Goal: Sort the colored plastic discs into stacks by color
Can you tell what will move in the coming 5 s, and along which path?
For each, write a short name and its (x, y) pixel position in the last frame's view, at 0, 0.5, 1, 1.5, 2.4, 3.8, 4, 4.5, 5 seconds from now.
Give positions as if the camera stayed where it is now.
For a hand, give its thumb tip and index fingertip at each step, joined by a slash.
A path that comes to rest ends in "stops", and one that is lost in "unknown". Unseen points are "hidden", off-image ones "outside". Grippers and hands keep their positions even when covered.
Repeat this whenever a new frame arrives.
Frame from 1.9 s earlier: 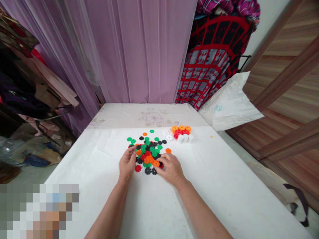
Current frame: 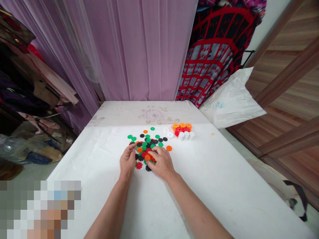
orange plastic disc: (148, 157) (147, 158) (148, 159) (173, 148) (170, 147) hidden hidden (168, 148) hidden
orange plastic disc: hidden hidden hidden hidden hidden (155, 156) (155, 155) (172, 147) (170, 148)
left hand: (136, 148)/(136, 145) (131, 148)/(132, 144) (127, 150)/(122, 144) (128, 150)/(124, 143) stops
right hand: (148, 160)/(147, 154) (147, 161)/(147, 155) (147, 161)/(146, 156) (171, 147)/(172, 146) (169, 149)/(169, 147) (155, 158)/(154, 154) (157, 157)/(156, 153) (173, 149)/(173, 147) (171, 150)/(170, 148)

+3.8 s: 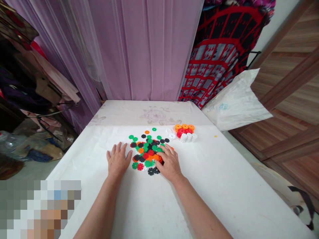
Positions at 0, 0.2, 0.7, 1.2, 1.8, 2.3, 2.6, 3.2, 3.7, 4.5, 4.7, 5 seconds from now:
orange plastic disc: (156, 157) (156, 156) (174, 149) (171, 149) (172, 150) (172, 149) hidden hidden hidden hidden hidden hidden
orange plastic disc: hidden hidden (158, 159) (158, 159) (158, 159) (158, 159) (158, 159) (160, 155) (173, 148) stops
right hand: (157, 160)/(155, 155) (158, 159)/(157, 154) (175, 151)/(175, 149) (173, 151)/(172, 149) (169, 151)/(172, 149) (170, 150)/(172, 148) (160, 159)/(160, 156) (161, 157)/(161, 153) (171, 150)/(172, 148) (171, 151)/(172, 148) (171, 151)/(172, 148) (168, 152)/(169, 153)

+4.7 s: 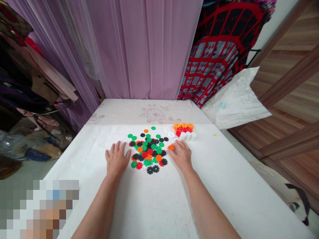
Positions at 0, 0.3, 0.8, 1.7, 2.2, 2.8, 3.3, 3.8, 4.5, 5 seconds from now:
orange plastic disc: (159, 158) (159, 158) (159, 158) (172, 147) (171, 147) (171, 148) (171, 148) hidden hidden hidden
orange plastic disc: hidden hidden hidden (159, 158) (159, 158) (159, 158) (159, 158) (159, 158) (172, 148) (172, 147)
right hand: (170, 150)/(171, 146) (167, 151)/(168, 152) (160, 160)/(160, 157) (171, 149)/(173, 147) (171, 148)/(172, 147) (172, 150)/(173, 148) (172, 150)/(173, 148) (159, 160)/(160, 158) (170, 150)/(171, 148) (172, 148)/(173, 147)

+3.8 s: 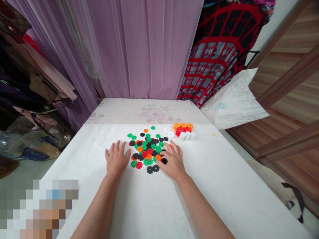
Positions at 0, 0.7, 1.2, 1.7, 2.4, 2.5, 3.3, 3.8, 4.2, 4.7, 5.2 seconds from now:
orange plastic disc: (159, 157) (171, 148) (171, 147) (171, 146) (169, 147) (169, 147) (169, 147) (169, 147) (169, 147) hidden hidden
orange plastic disc: (146, 131) (146, 131) (146, 131) (146, 131) (146, 131) (146, 131) (146, 130) (170, 131) (172, 145) (171, 146) (170, 147)
right hand: (158, 159)/(159, 157) (170, 149)/(171, 147) (172, 147)/(172, 146) (171, 147)/(171, 146) (171, 147)/(169, 146) (164, 149)/(162, 145) (146, 132)/(146, 130) (166, 134)/(167, 132) (172, 148)/(172, 144) (172, 149)/(171, 144) (175, 150)/(173, 146)

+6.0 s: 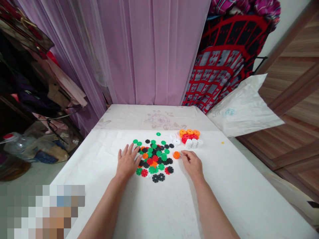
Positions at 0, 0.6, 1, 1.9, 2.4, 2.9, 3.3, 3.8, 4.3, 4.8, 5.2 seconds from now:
orange plastic disc: hidden hidden hidden (147, 150) (163, 154) (169, 156) (182, 153) (178, 154) (177, 154) (177, 155) (176, 158)
left hand: (139, 155)/(138, 147) (151, 161)/(150, 151) (148, 167)/(149, 156) (145, 150)/(144, 151) (159, 151)/(154, 155) (158, 153)/(155, 156) (124, 154)/(124, 151) (122, 154)/(123, 152) (125, 155)/(126, 153) (137, 161)/(138, 155) (138, 161)/(139, 158)
right hand: (184, 155)/(181, 153) (183, 155)/(180, 153) (183, 154)/(179, 153) (183, 154)/(180, 153) (167, 156)/(167, 150) (168, 156)/(167, 152) (180, 154)/(179, 151) (177, 155)/(177, 152) (177, 156)/(177, 153) (177, 156)/(178, 153) (179, 154)/(180, 151)

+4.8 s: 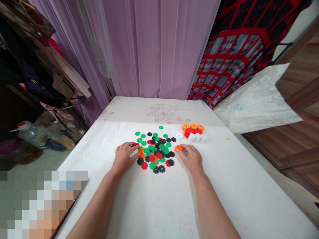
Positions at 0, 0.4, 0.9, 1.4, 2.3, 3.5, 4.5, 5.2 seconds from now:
orange plastic disc: (141, 151) (141, 150) (146, 152) (146, 152) (180, 147) stops
orange plastic disc: (142, 155) (142, 155) (142, 155) (142, 155) (142, 155) (143, 156) (153, 156) (155, 155)
left hand: (138, 153)/(140, 147) (139, 152)/(140, 150) (137, 150)/(140, 149) (130, 146)/(134, 144) (131, 147)/(134, 146) (141, 160)/(143, 147) (149, 160)/(152, 156) (138, 146)/(138, 140)
right hand: (178, 149)/(179, 147) (180, 148)/(181, 145) (171, 148)/(168, 146) (145, 154)/(145, 151) (179, 149)/(180, 145) (161, 156)/(157, 152) (160, 157)/(157, 154) (156, 156)/(156, 154)

